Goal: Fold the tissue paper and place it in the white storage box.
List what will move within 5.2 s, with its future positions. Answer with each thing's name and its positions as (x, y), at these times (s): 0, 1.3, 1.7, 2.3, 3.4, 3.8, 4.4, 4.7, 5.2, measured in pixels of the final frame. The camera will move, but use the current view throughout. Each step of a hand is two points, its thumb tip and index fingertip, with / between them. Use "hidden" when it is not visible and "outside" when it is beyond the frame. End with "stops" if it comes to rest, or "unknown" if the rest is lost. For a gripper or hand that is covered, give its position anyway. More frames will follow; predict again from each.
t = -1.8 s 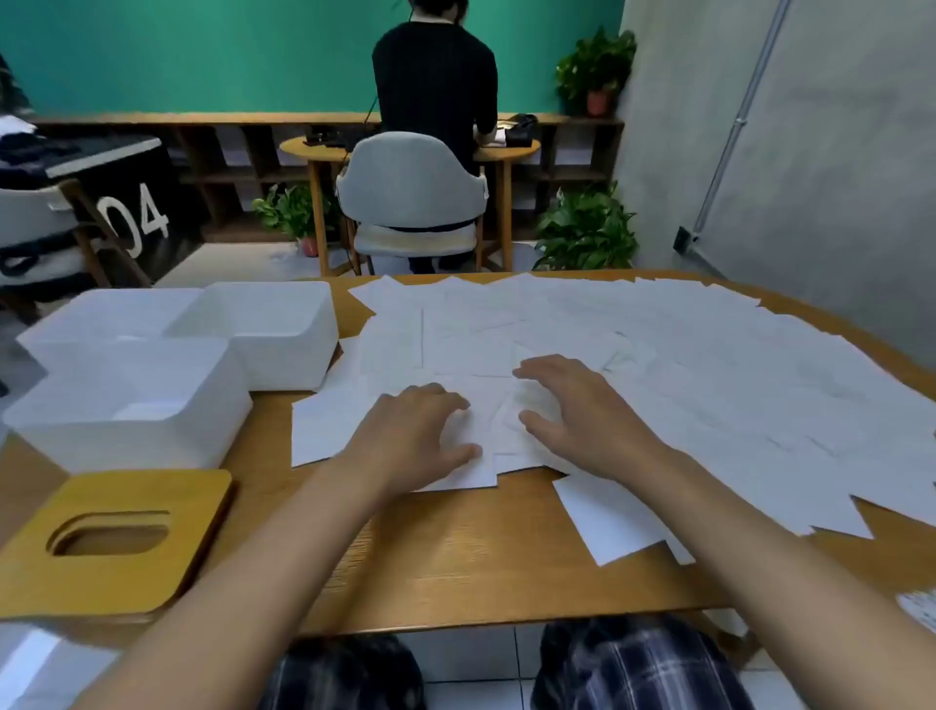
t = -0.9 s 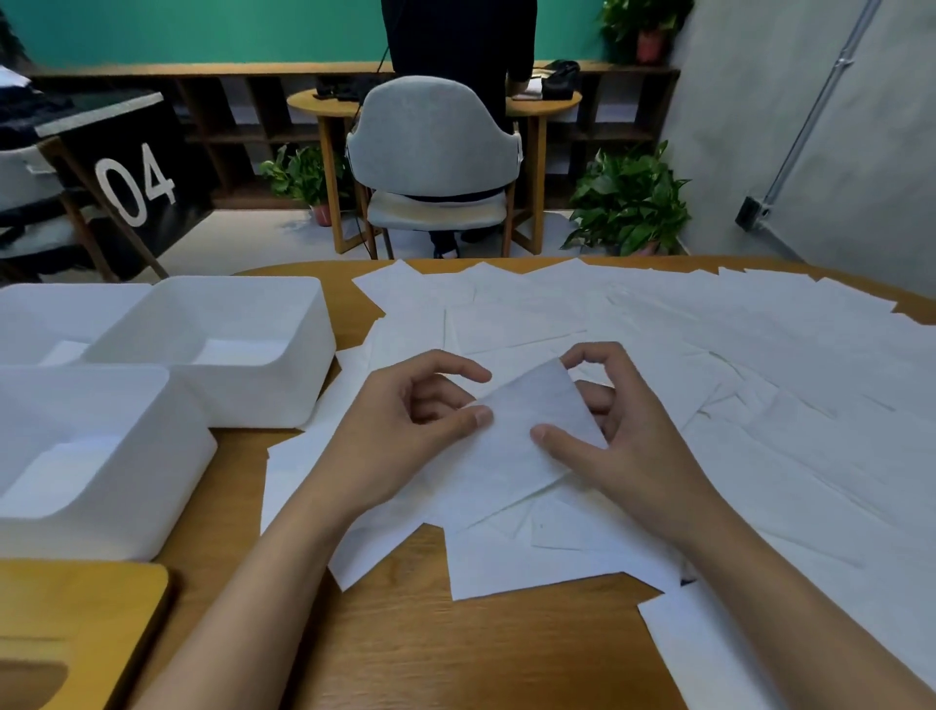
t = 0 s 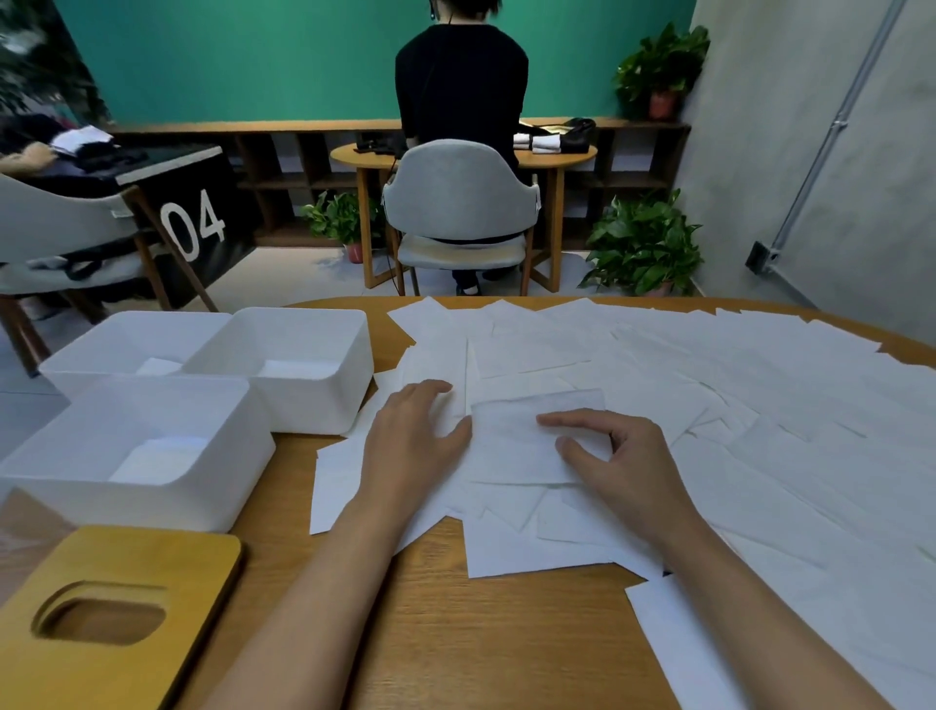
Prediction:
stack of white tissues: (535, 436) (529, 428) (537, 424) (570, 413) (543, 439) (532, 439) (539, 429) (573, 419) (565, 416)
left hand: (469, 413)/(451, 383) (506, 406)/(493, 374) (518, 402)/(497, 361) (536, 475)/(512, 427) (489, 411)/(496, 405) (500, 405)/(493, 380) (509, 408)/(489, 362) (546, 479)/(524, 435) (561, 520)/(570, 510)
right hand: (563, 439)/(543, 420) (556, 420)/(554, 407) (562, 415)/(596, 352) (599, 419)/(579, 385) (554, 422)/(551, 404) (550, 428)/(558, 374) (564, 429)/(551, 410) (599, 421)/(578, 397) (597, 420)/(574, 395)

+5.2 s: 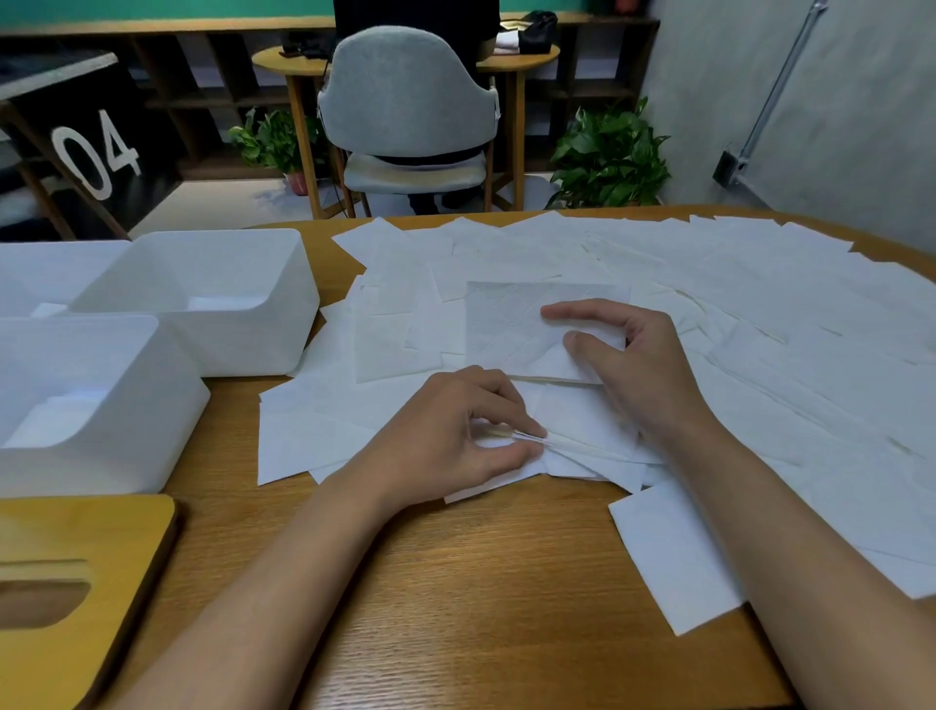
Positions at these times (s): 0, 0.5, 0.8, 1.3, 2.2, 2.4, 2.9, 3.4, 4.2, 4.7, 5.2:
stack of white tissues: (538, 332) (526, 321) (514, 341) (516, 348) (530, 339) (523, 343) (520, 346) (500, 367) (500, 377) (509, 354) (561, 322)
left hand: (537, 444)/(546, 433) (478, 338)/(488, 350) (438, 309)/(455, 324) (451, 310)/(441, 289) (522, 477)/(511, 465) (525, 476)/(520, 455) (509, 443)/(512, 439) (477, 337)/(468, 303) (495, 355)/(471, 296) (478, 335)/(441, 274) (545, 421)/(550, 412)
right hand: (572, 335)/(547, 309) (586, 283)/(536, 317) (543, 319)/(528, 337) (540, 338)/(549, 270) (557, 344)/(536, 314) (556, 347)/(529, 321) (548, 347)/(525, 327) (527, 352)/(517, 331) (515, 362)/(529, 265) (538, 355)/(518, 318) (591, 324)/(573, 284)

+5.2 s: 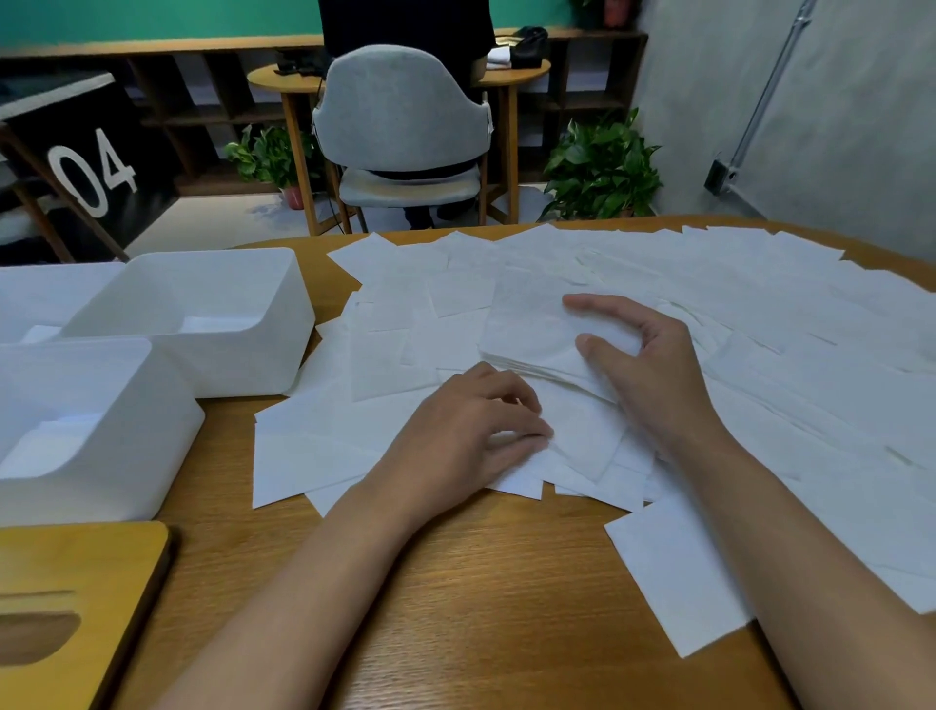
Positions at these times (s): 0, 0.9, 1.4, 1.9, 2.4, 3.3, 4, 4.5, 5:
stack of white tissues: (556, 337) (552, 332) (507, 380) (509, 380) (497, 370) (507, 370) (289, 332) outside (45, 420)
left hand: (542, 436)/(547, 427) (539, 444)/(539, 442) (462, 342)/(462, 331) (468, 339)/(450, 309) (476, 344)/(445, 290) (477, 370)/(441, 291) (239, 310)/(254, 272) outside outside/(19, 393)
right hand: (586, 339)/(567, 299) (582, 340)/(561, 302) (533, 357)/(529, 345) (530, 362)/(535, 281) (529, 383)/(511, 312) (538, 370)/(521, 331) (330, 338)/(323, 272) (18, 384)/(34, 327) (81, 443)/(106, 384)

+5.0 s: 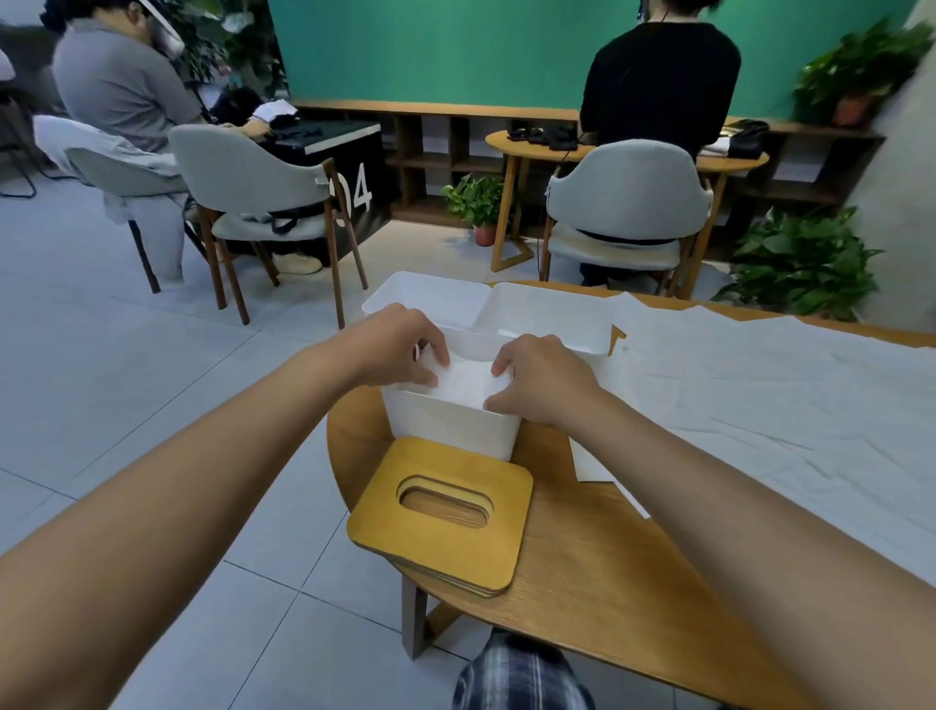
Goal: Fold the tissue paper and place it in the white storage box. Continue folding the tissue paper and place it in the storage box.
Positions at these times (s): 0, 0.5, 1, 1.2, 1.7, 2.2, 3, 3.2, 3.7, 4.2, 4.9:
stack of white tissues: hidden hidden hidden hidden (803, 430) (805, 437) (829, 417) (829, 425) (871, 403) (854, 412) (833, 444)
left hand: (435, 378)/(446, 360) (462, 362)/(464, 334) (690, 316)/(671, 280) (788, 395)/(757, 358) (771, 439)/(765, 412) (804, 434)/(797, 431) (776, 405)/(778, 368) (782, 416)/(772, 372) (802, 451)/(806, 445) (837, 434)/(826, 402) (802, 426)/(796, 393)
right hand: (484, 401)/(493, 367) (482, 371)/(499, 335) (671, 387)/(683, 319) (779, 430)/(784, 364) (821, 469)/(818, 423) (812, 448)/(809, 423) (865, 429)/(893, 374) (851, 439)/(841, 417) (896, 423)/(875, 395) (859, 429)/(855, 423) (852, 439)/(879, 375)

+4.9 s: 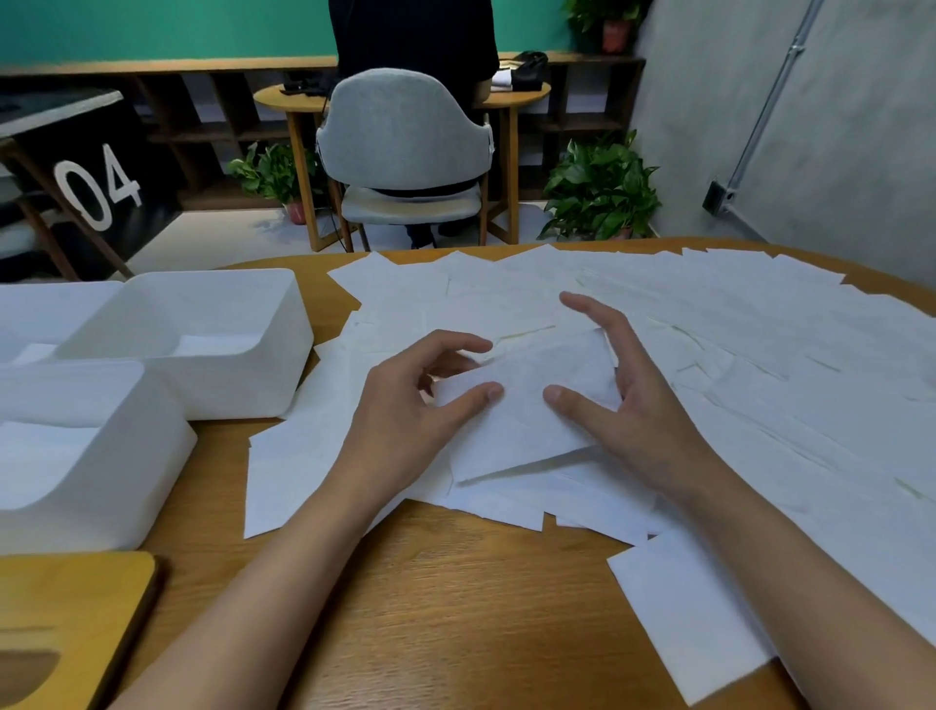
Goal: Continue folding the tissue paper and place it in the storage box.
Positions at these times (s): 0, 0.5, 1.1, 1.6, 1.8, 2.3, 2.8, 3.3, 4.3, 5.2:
stack of white tissues: (526, 398) (569, 349) (574, 340) (581, 328) (561, 345) (541, 368) (539, 364) (514, 398) (532, 380) (571, 351)
left hand: (496, 384)/(488, 344) (513, 396)/(487, 349) (549, 421)/(560, 400) (492, 387)/(515, 365) (466, 365)/(493, 347) (492, 374)/(491, 366) (499, 399)/(510, 394) (493, 363)/(487, 343) (505, 358)/(487, 312) (502, 423)/(501, 418)
right hand: (547, 386)/(559, 302) (600, 357)/(578, 335) (602, 356)/(577, 323) (619, 351)/(584, 321) (604, 332)/(560, 338) (555, 385)/(551, 380) (567, 364)/(537, 376) (536, 396)/(539, 327) (567, 368)/(571, 311) (595, 362)/(574, 330)

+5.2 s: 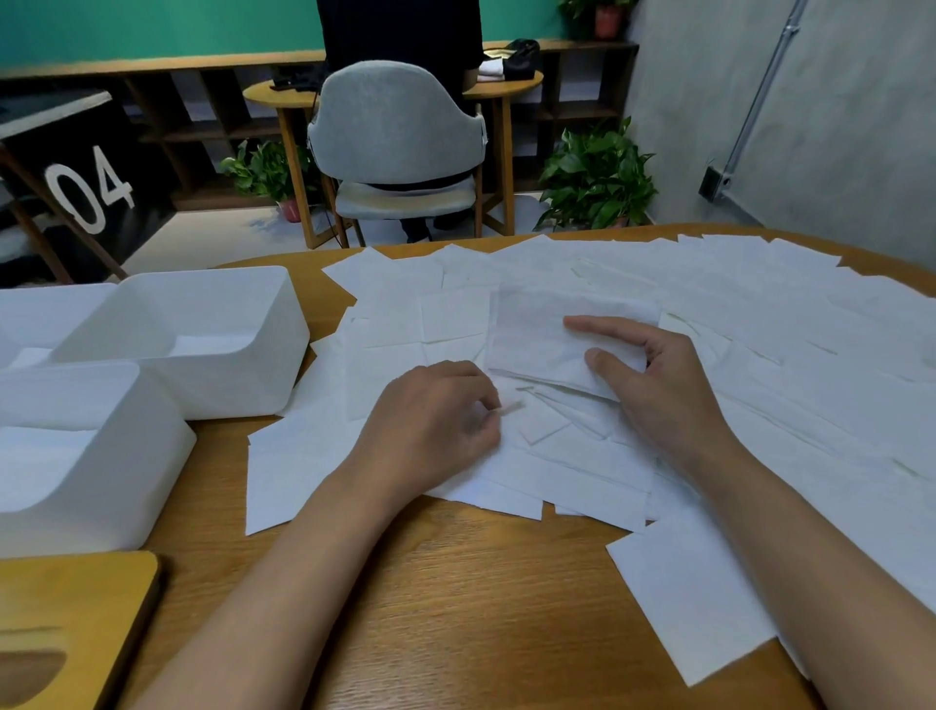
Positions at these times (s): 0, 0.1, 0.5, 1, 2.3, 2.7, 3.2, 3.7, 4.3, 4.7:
stack of white tissues: (566, 341) (563, 336) (528, 351) (533, 371) (559, 349) (553, 346) (535, 382) (528, 379) (563, 354) (558, 356)
left hand: (499, 414)/(499, 409) (495, 404)/(492, 401) (522, 379)/(532, 358) (497, 358)/(480, 304) (548, 458)/(552, 429) (551, 450)/(556, 445) (495, 352)/(501, 342) (500, 353)/(482, 317) (531, 403)/(521, 358) (557, 497)/(566, 469)
right hand: (591, 351)/(569, 319) (585, 352)/(567, 314) (531, 405)/(525, 370) (561, 361)/(551, 336) (587, 355)/(566, 325) (585, 354)/(560, 324) (552, 360)/(550, 369) (551, 365)/(568, 282) (587, 353)/(566, 327) (586, 354)/(564, 331)

